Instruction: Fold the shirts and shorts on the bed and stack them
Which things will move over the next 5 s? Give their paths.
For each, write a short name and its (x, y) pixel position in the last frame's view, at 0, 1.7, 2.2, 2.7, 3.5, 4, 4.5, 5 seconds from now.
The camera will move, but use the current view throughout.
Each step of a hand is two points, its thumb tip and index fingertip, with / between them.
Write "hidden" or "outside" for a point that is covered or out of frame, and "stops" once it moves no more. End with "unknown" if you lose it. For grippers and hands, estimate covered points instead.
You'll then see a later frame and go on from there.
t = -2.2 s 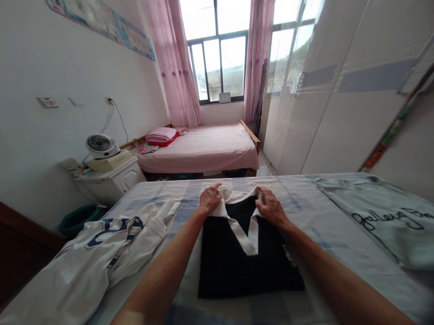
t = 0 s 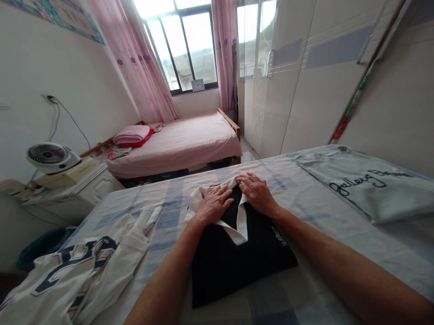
black polo shirt with white collar: (236, 246) hidden (426, 98) (412, 193) hidden hidden hidden hidden
white T-shirt with navy lettering: (68, 282) (68, 282) (68, 282) (68, 282) outside (20, 313) (215, 260) (208, 285)
left hand: (232, 200)/(232, 191) (199, 242)/(206, 226) (201, 230)/(209, 227) (201, 229)/(211, 229) (101, 239)/(97, 234) (76, 232)/(95, 222) (184, 245)/(180, 235) (188, 242)/(192, 249)
right hand: (240, 187)/(235, 182) (262, 192)/(261, 194) (417, 90)/(392, 102) (418, 182)/(418, 166) (247, 226)/(242, 218) (247, 228)/(241, 220) (250, 228)/(244, 216) (228, 268)/(220, 242)

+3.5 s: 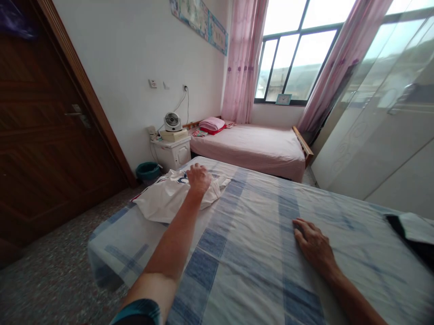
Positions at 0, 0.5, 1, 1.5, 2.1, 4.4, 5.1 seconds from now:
white T-shirt with navy lettering: (173, 194) (204, 181) (264, 232) (263, 236) (274, 230) (298, 247) (263, 225)
left hand: (210, 176)/(207, 173) (235, 163)/(236, 163) (249, 208)/(245, 202) (262, 203)/(260, 210) (251, 213)/(244, 209) (202, 154)/(202, 154) (271, 317)/(280, 269)
right hand: (298, 228)/(293, 222) (298, 230)/(292, 223) (304, 228)/(299, 219) (286, 231)/(281, 217) (346, 215)/(338, 212) unknown

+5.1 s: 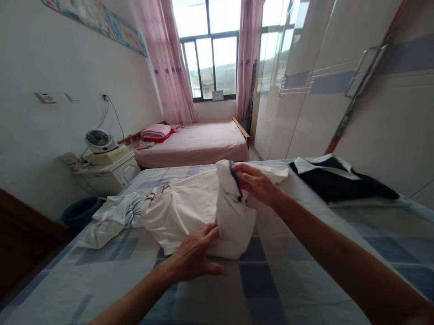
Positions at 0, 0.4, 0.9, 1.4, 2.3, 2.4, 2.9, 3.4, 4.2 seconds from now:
white T-shirt with navy lettering: (203, 208) (200, 198) (200, 185) (237, 132) (235, 195) (235, 194) (233, 195) (237, 193) (237, 193)
left hand: (226, 274)/(228, 234) (203, 220)/(208, 220) (162, 178)/(164, 180) (157, 94)/(169, 94) (157, 213)/(158, 204) (153, 214)/(155, 210) (145, 193)/(144, 185) (192, 203)/(190, 204) (161, 197)/(155, 190)
right hand: (236, 174)/(232, 173) (265, 182)/(261, 172) (275, 164)/(271, 163) (338, 99)/(341, 89) (301, 195)/(297, 193) (300, 197)/(296, 194) (301, 196)/(297, 195) (317, 219)/(312, 214) (320, 188)/(320, 184)

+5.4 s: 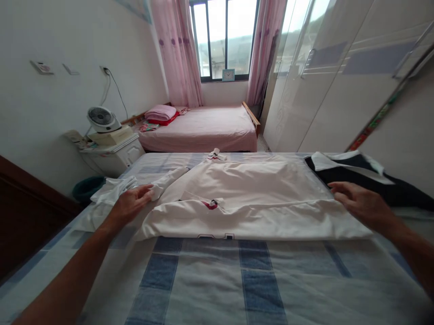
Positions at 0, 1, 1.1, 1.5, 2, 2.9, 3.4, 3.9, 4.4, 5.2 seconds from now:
white T-shirt with navy lettering: (248, 199) (246, 201) (247, 201) (243, 202) (238, 199) (254, 194) (252, 193) (252, 193) (253, 194) (250, 197)
left hand: (157, 192)/(158, 186) (204, 155)/(204, 157) (200, 156)/(201, 157) (205, 161)/(204, 156) (160, 183)/(160, 181) (187, 192)/(190, 187) (183, 193)/(184, 192) (181, 187)/(183, 178) (179, 183)/(181, 183) (165, 209)/(167, 213)
right hand: (335, 193)/(328, 187) (288, 155)/(286, 155) (292, 152)/(292, 151) (266, 165)/(264, 158) (262, 174)/(260, 166) (237, 191)/(233, 192) (217, 189)/(214, 189) (215, 184)/(212, 176) (217, 191)/(212, 186) (218, 207)/(207, 209)

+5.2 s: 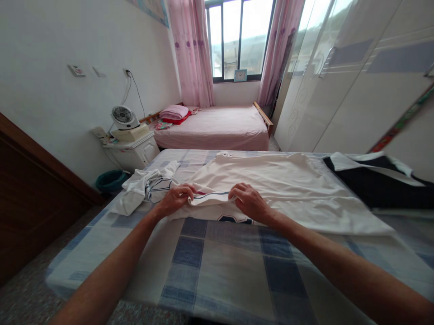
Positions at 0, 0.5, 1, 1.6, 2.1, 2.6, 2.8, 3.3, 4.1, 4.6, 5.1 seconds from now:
white T-shirt with navy lettering: (271, 191) (268, 189) (268, 188) (269, 190) (269, 189) (267, 189) (263, 193) (258, 193) (261, 200) (266, 197) (266, 203)
left hand: (191, 198)/(193, 202) (202, 191)/(204, 191) (195, 191)/(191, 193) (186, 192)/(184, 198) (188, 191)/(190, 189) (210, 202)/(212, 195) (220, 192)/(224, 190) (236, 191)/(238, 191) (224, 156)/(221, 160) (222, 155)/(220, 154) (213, 173)/(214, 174)
right hand: (240, 200)/(229, 201) (256, 198)/(254, 198) (253, 199)/(252, 198) (254, 193)/(253, 197) (251, 195)/(246, 191) (253, 198)/(242, 195) (314, 193)/(302, 190) (355, 198)/(347, 195) (303, 158)/(293, 154) (321, 157)/(321, 155) (348, 187)/(344, 186)

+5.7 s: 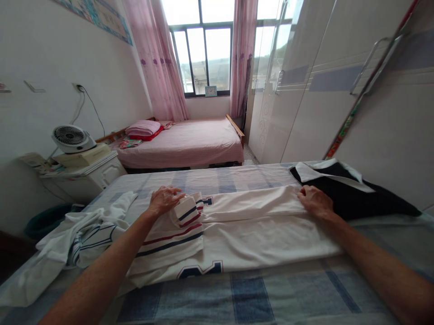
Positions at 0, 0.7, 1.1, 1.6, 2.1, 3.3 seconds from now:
white T-shirt with navy lettering: (237, 232) (234, 232) (236, 231) (236, 233) (234, 234) (251, 228)
left hand: (184, 194)/(182, 193) (171, 190)/(170, 196) (164, 197)/(168, 204) (180, 211)/(177, 217) (182, 193)/(183, 189) (177, 230)/(179, 234)
right hand: (298, 192)/(300, 195) (309, 190)/(309, 192) (304, 194)/(303, 189) (294, 184)/(296, 182) (282, 188)/(280, 178) (214, 233)/(203, 216)

